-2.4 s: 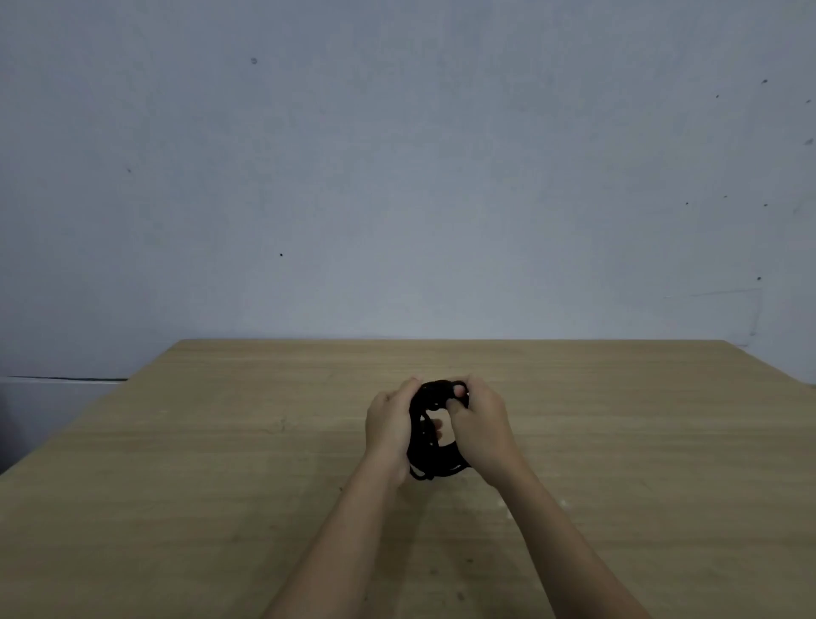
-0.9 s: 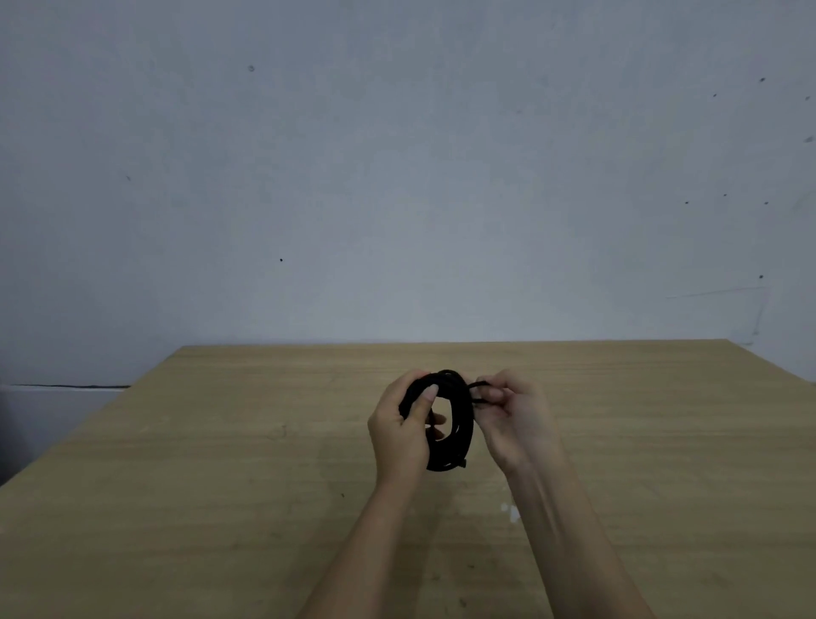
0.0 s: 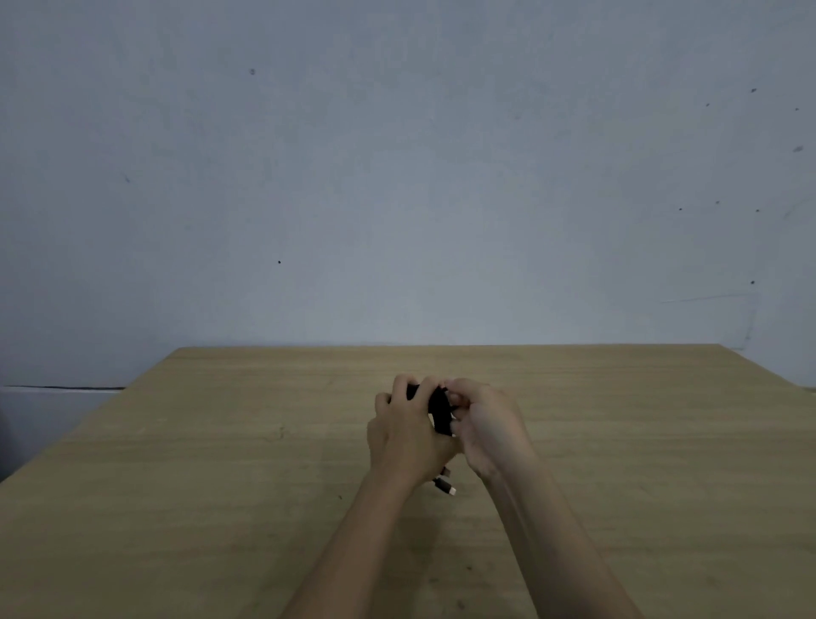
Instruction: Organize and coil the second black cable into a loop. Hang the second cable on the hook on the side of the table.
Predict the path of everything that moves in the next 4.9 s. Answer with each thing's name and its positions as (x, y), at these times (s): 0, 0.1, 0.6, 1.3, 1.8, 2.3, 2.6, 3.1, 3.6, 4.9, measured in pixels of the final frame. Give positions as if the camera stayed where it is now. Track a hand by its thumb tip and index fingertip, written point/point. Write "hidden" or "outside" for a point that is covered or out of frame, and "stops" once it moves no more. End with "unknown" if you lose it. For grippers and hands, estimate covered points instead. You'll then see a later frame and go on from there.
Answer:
coiled black cable: (437, 415) (440, 411) (427, 415) (429, 420) (430, 435) (430, 417) (429, 398) (435, 346) (438, 343) (416, 356)
left hand: (455, 418)/(447, 372) (445, 412)/(443, 376) (426, 438)/(428, 401) (453, 429)/(446, 373) (461, 435)/(440, 380) (395, 411)/(400, 398) (404, 368)/(424, 380) (433, 324)/(440, 320) (440, 311)/(447, 319) (398, 328)/(402, 338)
right hand: (441, 385)/(440, 381) (440, 385)/(444, 388) (438, 397)/(446, 401) (449, 350)/(444, 370) (464, 371)/(454, 396) (454, 373)/(447, 378) (450, 363)/(443, 365) (456, 316)/(446, 317) (474, 317)/(455, 321) (442, 295)/(433, 316)

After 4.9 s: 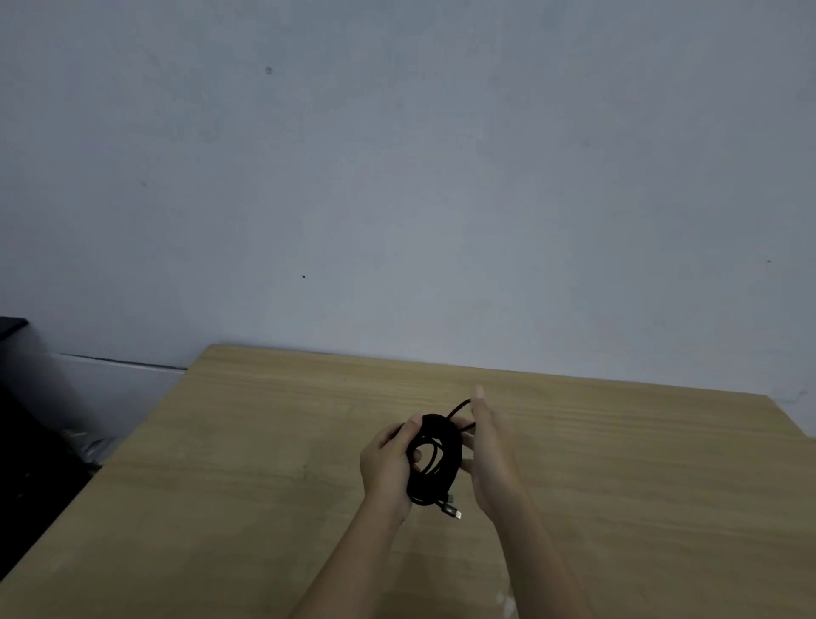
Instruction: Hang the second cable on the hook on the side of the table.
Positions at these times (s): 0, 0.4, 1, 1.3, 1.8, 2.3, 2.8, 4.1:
coiled black cable: (435, 458) (363, 456) (157, 486) (110, 479) (39, 447) outside (62, 511) (137, 501)
left hand: (420, 418)/(422, 428) (344, 423)/(350, 431) (145, 443)/(156, 462) (95, 436)/(116, 453) (40, 412)/(49, 421) (15, 458)/(9, 465) (78, 483)/(83, 489) (143, 477)/(157, 473)
right hand: (469, 392)/(457, 413) (337, 453)/(341, 445) (163, 484)/(158, 483) (123, 480)/(108, 485) (48, 449)/(28, 453) outside/(20, 483) (56, 509)/(91, 501) (134, 483)/(146, 480)

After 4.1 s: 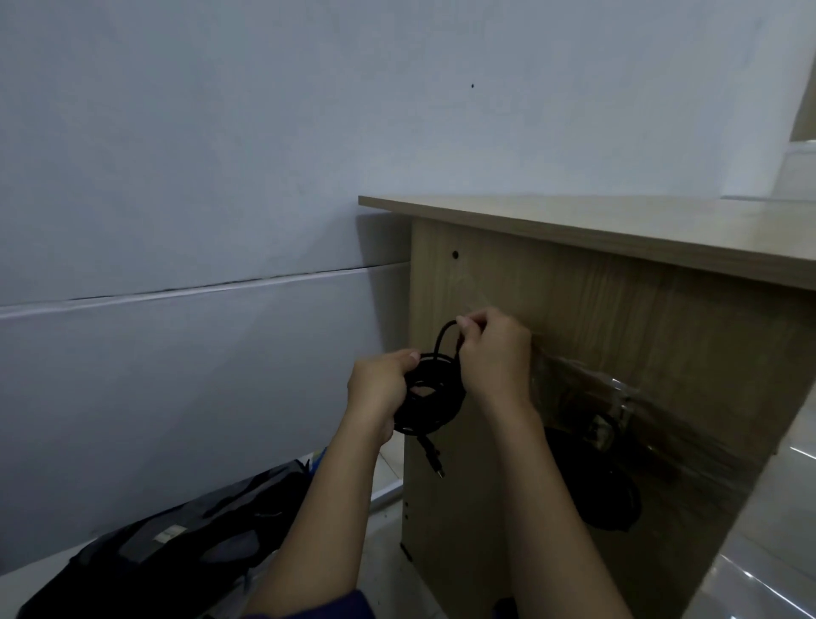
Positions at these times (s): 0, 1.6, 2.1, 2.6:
coiled black cable: (428, 393) (461, 380) (460, 403) (460, 422)
right hand: (464, 316)/(460, 321) (462, 377)/(493, 348) unknown

